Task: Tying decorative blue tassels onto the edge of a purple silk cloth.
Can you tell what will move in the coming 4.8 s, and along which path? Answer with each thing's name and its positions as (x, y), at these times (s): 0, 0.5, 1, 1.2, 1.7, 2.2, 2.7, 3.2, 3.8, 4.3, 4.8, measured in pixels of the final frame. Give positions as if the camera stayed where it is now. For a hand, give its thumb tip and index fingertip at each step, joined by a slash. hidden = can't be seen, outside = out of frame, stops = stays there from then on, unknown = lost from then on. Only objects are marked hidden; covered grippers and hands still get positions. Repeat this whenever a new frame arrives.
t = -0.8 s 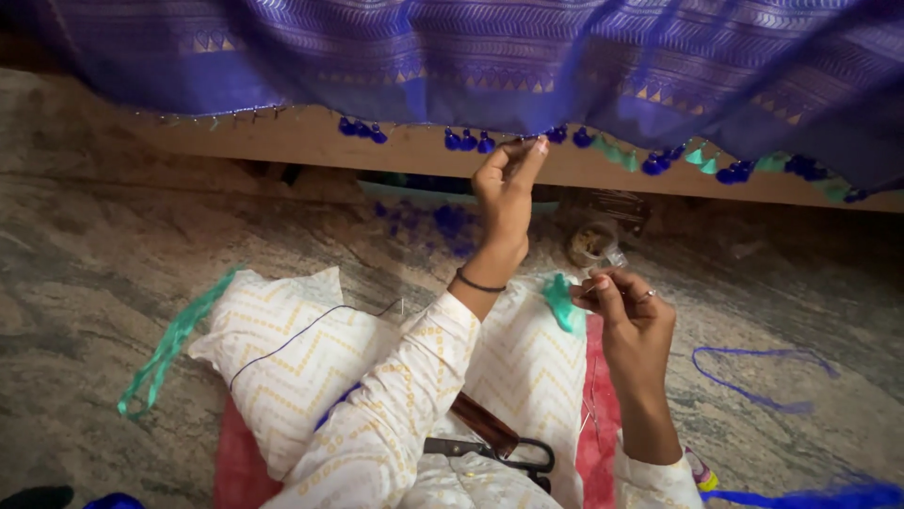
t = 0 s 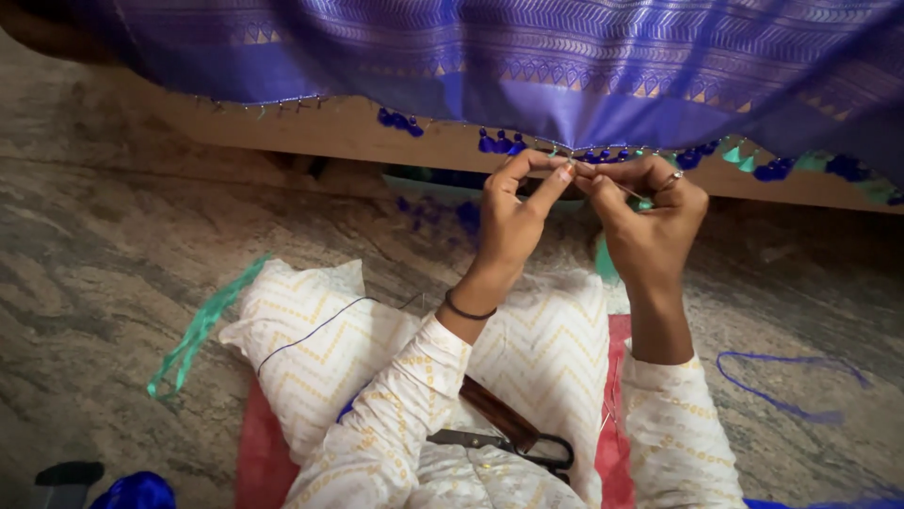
green thread bundle with needle: (605, 254) (588, 251) (590, 252) (582, 250) (605, 264) (594, 258) (594, 256) (589, 259) (592, 263) (566, 207) (582, 213)
left hand: (566, 170)/(568, 164) (563, 171)/(562, 168) (559, 171)/(559, 168) (558, 170)/(559, 167) (554, 171)/(555, 170) (551, 170)/(553, 170) (551, 169)/(553, 169) (552, 169)/(553, 167) (558, 172)/(552, 171) (593, 196)/(591, 164) (605, 210)/(618, 177)
right hand: (600, 172)/(597, 175) (592, 172)/(590, 172) (591, 169)/(588, 167) (591, 170)/(589, 169) (589, 168)/(586, 167) (587, 167)/(585, 166) (586, 168)/(584, 167) (583, 163)/(582, 163) (577, 170)/(581, 164) (632, 172)/(625, 177) (658, 174)/(653, 179)

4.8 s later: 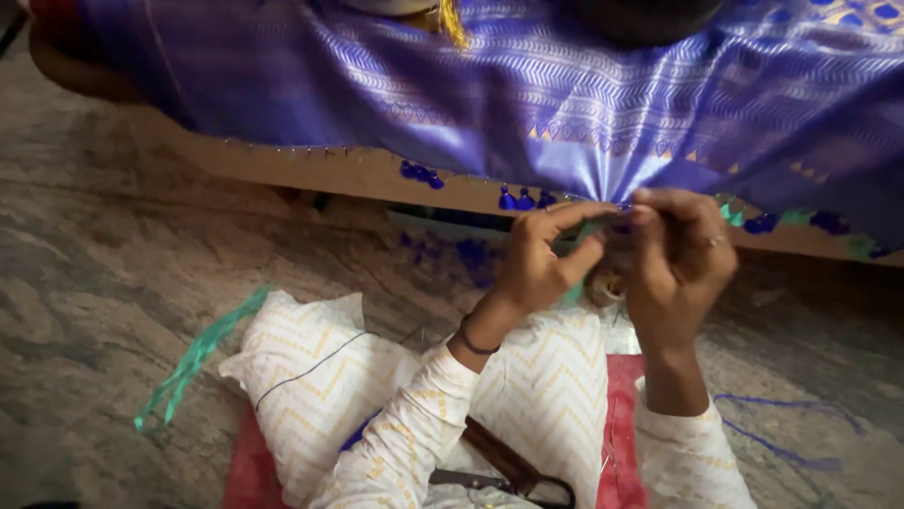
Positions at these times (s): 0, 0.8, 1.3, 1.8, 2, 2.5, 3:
green thread bundle with needle: (579, 240) (597, 219) (581, 294) (604, 227) (585, 300) (595, 297) (596, 305)
left hand: (601, 238)/(613, 207) (621, 206)/(628, 196) (611, 216)/(626, 202) (632, 215)/(636, 201) (620, 212)/(632, 207) (610, 223)/(626, 214) (620, 223)/(636, 216)
right hand: (649, 205)/(645, 210) (655, 204)/(651, 197) (652, 199)/(659, 200) (668, 206)/(669, 207) (676, 206)/(683, 205) (661, 206)/(672, 204) (681, 211)/(698, 207)

